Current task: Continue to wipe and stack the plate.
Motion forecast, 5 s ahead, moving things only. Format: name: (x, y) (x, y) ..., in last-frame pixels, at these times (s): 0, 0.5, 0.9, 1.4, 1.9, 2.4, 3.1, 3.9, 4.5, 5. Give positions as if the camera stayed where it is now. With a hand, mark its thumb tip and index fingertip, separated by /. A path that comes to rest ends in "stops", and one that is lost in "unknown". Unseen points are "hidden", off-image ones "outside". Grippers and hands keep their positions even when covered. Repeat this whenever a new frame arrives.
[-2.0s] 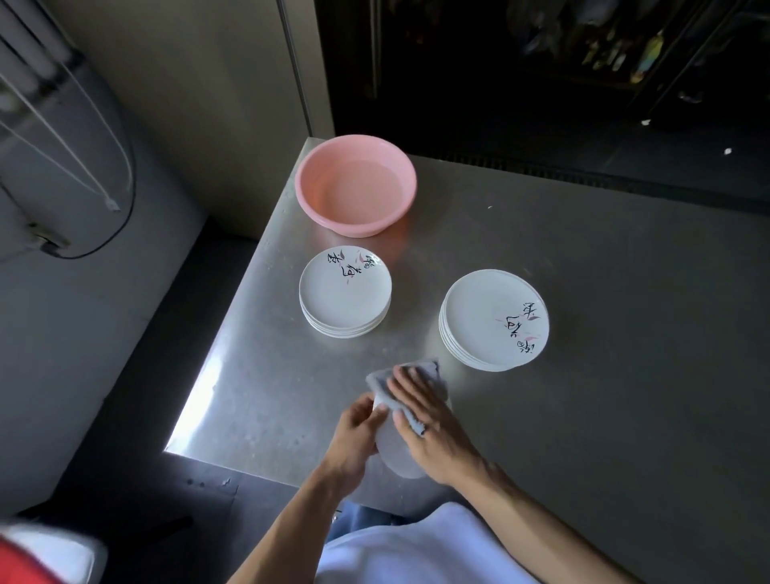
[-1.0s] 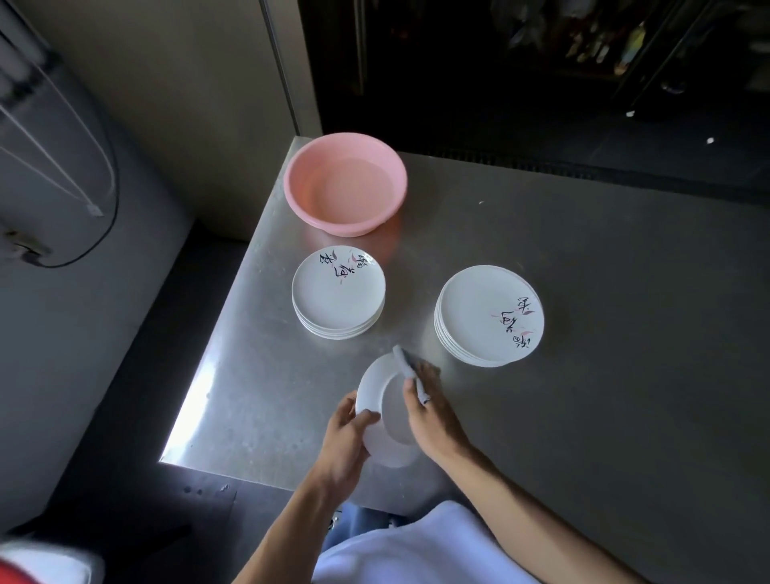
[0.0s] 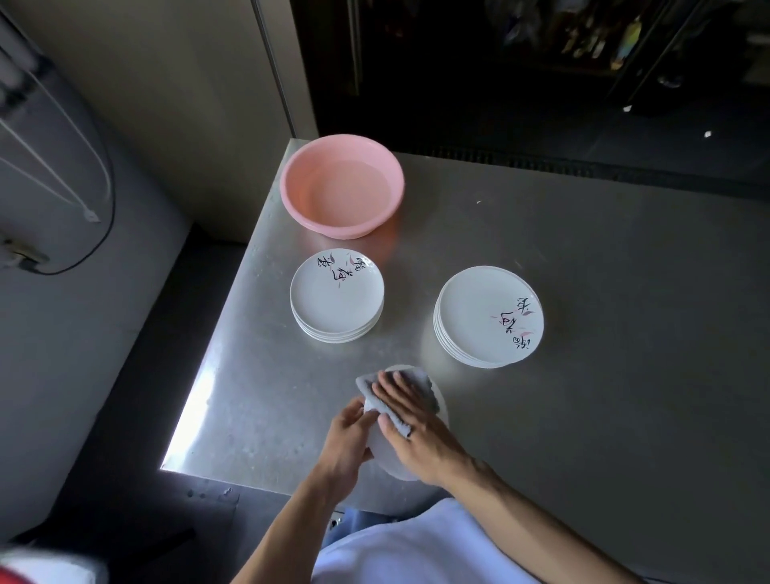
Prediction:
gray cloth: (395, 393) (431, 378) (406, 380) (425, 372) (382, 385) (394, 380) (391, 376) (413, 376) (412, 388) (387, 371)
white plate with calligraphy: (407, 423) (398, 400) (402, 416) (403, 401) (413, 415) (408, 420) (396, 413) (393, 383) (417, 416) (398, 396)
left hand: (379, 410)/(390, 401) (376, 413)/(377, 401) (383, 410)/(394, 397) (385, 420)/(383, 404) (391, 421)/(400, 412) (386, 409)/(395, 407) (378, 408)/(388, 398) (356, 371)/(367, 374) (365, 399)/(388, 406) (342, 378)/(366, 383)
right hand: (384, 405)/(384, 377) (424, 382)/(427, 361) (399, 390)/(406, 363) (421, 374)/(420, 358) (383, 409)/(367, 385) (394, 393)/(388, 371) (389, 393)/(386, 359) (413, 384)/(399, 357) (391, 407)/(389, 391) (370, 401)/(368, 372)

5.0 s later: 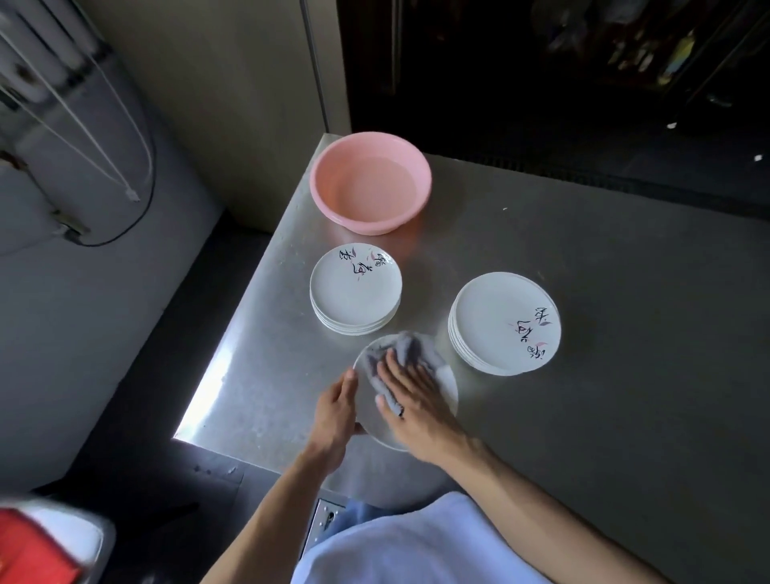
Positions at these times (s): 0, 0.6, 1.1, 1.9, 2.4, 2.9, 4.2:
gray cloth: (397, 367) (438, 427) (444, 411) (438, 398) (421, 295) (405, 297) (455, 406)
white plate with calligraphy: (405, 393) (413, 310) (502, 313) (507, 321) stops
white plate with calligraphy: (356, 284) (356, 284) (356, 284) (356, 284) (356, 284) (358, 288) (432, 417)
left hand: (353, 369)/(376, 377) (359, 299)/(381, 295) (458, 290)/(475, 291) (456, 310)/(450, 311) (311, 284)/(304, 274) (312, 281)/(319, 289) (390, 390)/(406, 382)
right hand: (377, 394)/(378, 366) (447, 405)/(445, 417) (451, 391)/(451, 414) (445, 365)/(444, 383) (420, 290)/(426, 279) (409, 280)/(405, 282) (425, 418)/(433, 399)

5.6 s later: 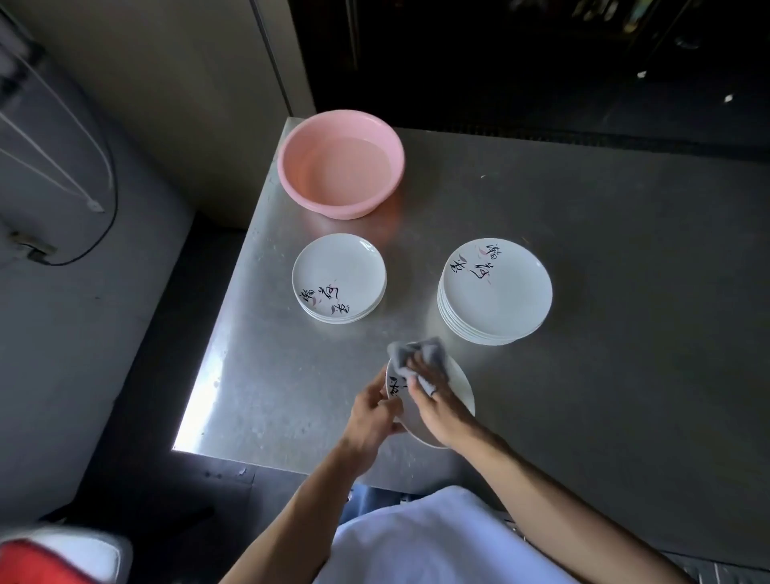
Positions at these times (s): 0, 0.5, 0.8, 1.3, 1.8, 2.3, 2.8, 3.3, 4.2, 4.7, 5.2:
gray cloth: (416, 362) (446, 363) (443, 369) (429, 368) (403, 371) (400, 372) (411, 372) (404, 370) (408, 361) (425, 358) (404, 362)
white plate with calligraphy: (431, 397) (430, 399) (424, 398) (418, 395) (412, 400) (422, 408) (416, 398) (422, 387) (406, 404) (414, 396) (426, 402)
left hand: (403, 408)/(415, 372) (401, 403)/(398, 379) (389, 413)/(404, 385) (397, 416)/(397, 386) (389, 404)/(380, 407) (395, 415)/(410, 391) (382, 404)/(374, 395) (385, 354)/(406, 358) (368, 379)/(376, 393) (385, 375)/(397, 374) (401, 382)/(408, 376)
right hand: (409, 375)/(402, 357) (417, 363)/(425, 355) (416, 370)/(425, 358) (405, 373)/(412, 355) (394, 389)/(386, 368) (394, 391)/(391, 369) (406, 384)/(400, 375) (392, 402)/(390, 353) (410, 365)/(414, 344) (414, 368)/(412, 358) (401, 377)/(397, 351)

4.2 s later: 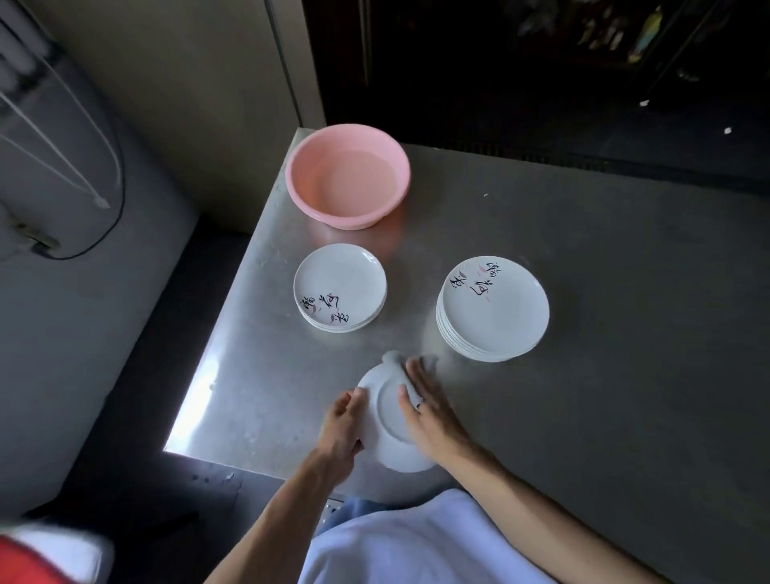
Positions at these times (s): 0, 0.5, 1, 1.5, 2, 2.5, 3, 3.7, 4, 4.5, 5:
gray cloth: (404, 373) (422, 371) (400, 374) (402, 368) (451, 365) (432, 369) (420, 366) (429, 367) (381, 374) (406, 390) (450, 363)
white plate with calligraphy: (401, 417) (408, 409) (420, 414) (420, 405) (416, 395) (413, 408) (400, 399) (398, 395) (400, 412) (391, 392) (392, 394)
left hand: (364, 389)/(371, 403) (381, 386)/(393, 385) (397, 394)/(404, 388) (396, 390)/(406, 385) (391, 403)/(394, 393) (392, 393)/(404, 384) (377, 395)/(386, 384) (374, 397)/(378, 391) (376, 387)/(396, 389) (362, 363)/(392, 369) (344, 373)/(363, 373)
right hand: (406, 377)/(411, 357) (410, 381)/(408, 370) (397, 389)/(394, 363) (400, 383)/(389, 356) (440, 365)/(436, 350) (417, 372)/(422, 353) (417, 373)/(420, 353) (421, 378)/(428, 372) (383, 399)/(382, 372) (409, 422)/(409, 383) (441, 358)/(431, 345)

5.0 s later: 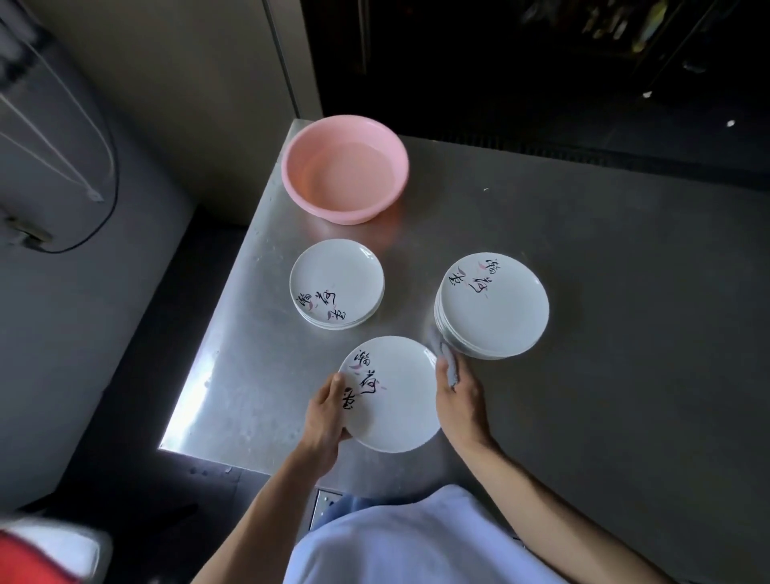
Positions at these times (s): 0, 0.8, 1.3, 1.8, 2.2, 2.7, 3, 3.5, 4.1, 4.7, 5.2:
gray cloth: (449, 362) (420, 386) (428, 370) (443, 370) (441, 373) (406, 364) (380, 358) (367, 374) (378, 371) (353, 376) (353, 364)
white plate with calligraphy: (390, 394) (356, 302) (488, 284) (499, 293) (494, 303) stops
left hand: (341, 371)/(360, 371) (291, 299)/(319, 300) (438, 253)/(457, 262) (448, 258)/(444, 288) (444, 273)/(444, 270) (396, 316)/(407, 355) (378, 351)/(377, 379) (348, 346)/(369, 332) (353, 365)/(367, 367) (320, 367)/(333, 366) (322, 341)/(330, 342)
right hand: (439, 357)/(429, 344) (424, 375)/(420, 371) (441, 362)/(431, 368) (449, 356)/(446, 372) (443, 356)/(433, 360) (421, 354)/(414, 339) (409, 351)/(404, 330) (401, 326)/(364, 352) (382, 351)/(371, 339) (406, 364)/(391, 371) (411, 351)/(378, 354)

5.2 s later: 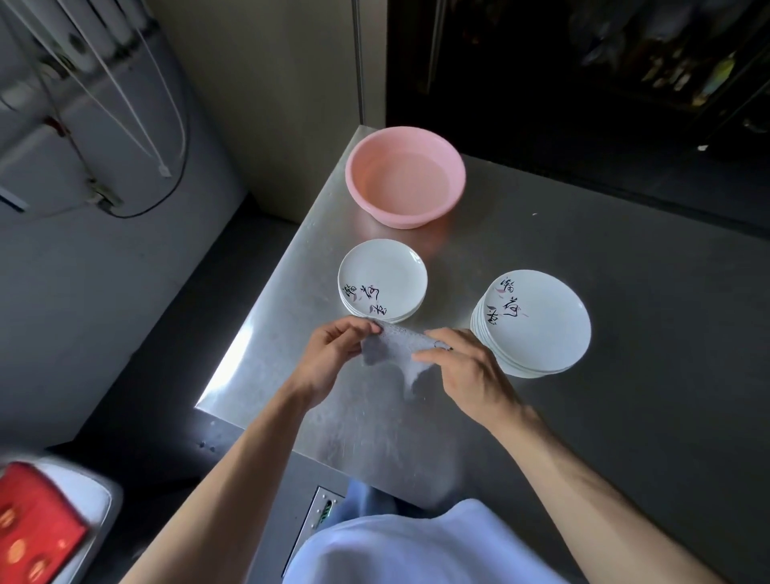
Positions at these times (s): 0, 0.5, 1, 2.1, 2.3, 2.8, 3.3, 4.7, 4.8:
gray cloth: (397, 354) (390, 356) (382, 341) (466, 269) (436, 281) (436, 281) (442, 276) (449, 386) (421, 387)
white plate with calligraphy: (383, 279) (383, 279) (383, 279) (383, 279) (382, 279) (382, 276) (385, 286) (449, 417) (447, 419)
left hand: (371, 328)/(379, 330) (383, 326)/(386, 302) (373, 315)/(376, 299) (338, 266)/(347, 265) (339, 265)/(348, 264) (337, 254)/(348, 262) (340, 263)/(347, 265) (410, 392)/(424, 388) (409, 397)/(424, 397)
right hand: (453, 351)/(421, 349) (419, 312)/(387, 317) (400, 328)/(388, 326) (471, 275)/(465, 279) (443, 288)/(434, 296) (440, 285)/(431, 291) (445, 289)/(434, 295) (423, 393)/(423, 377) (415, 403)/(410, 378)

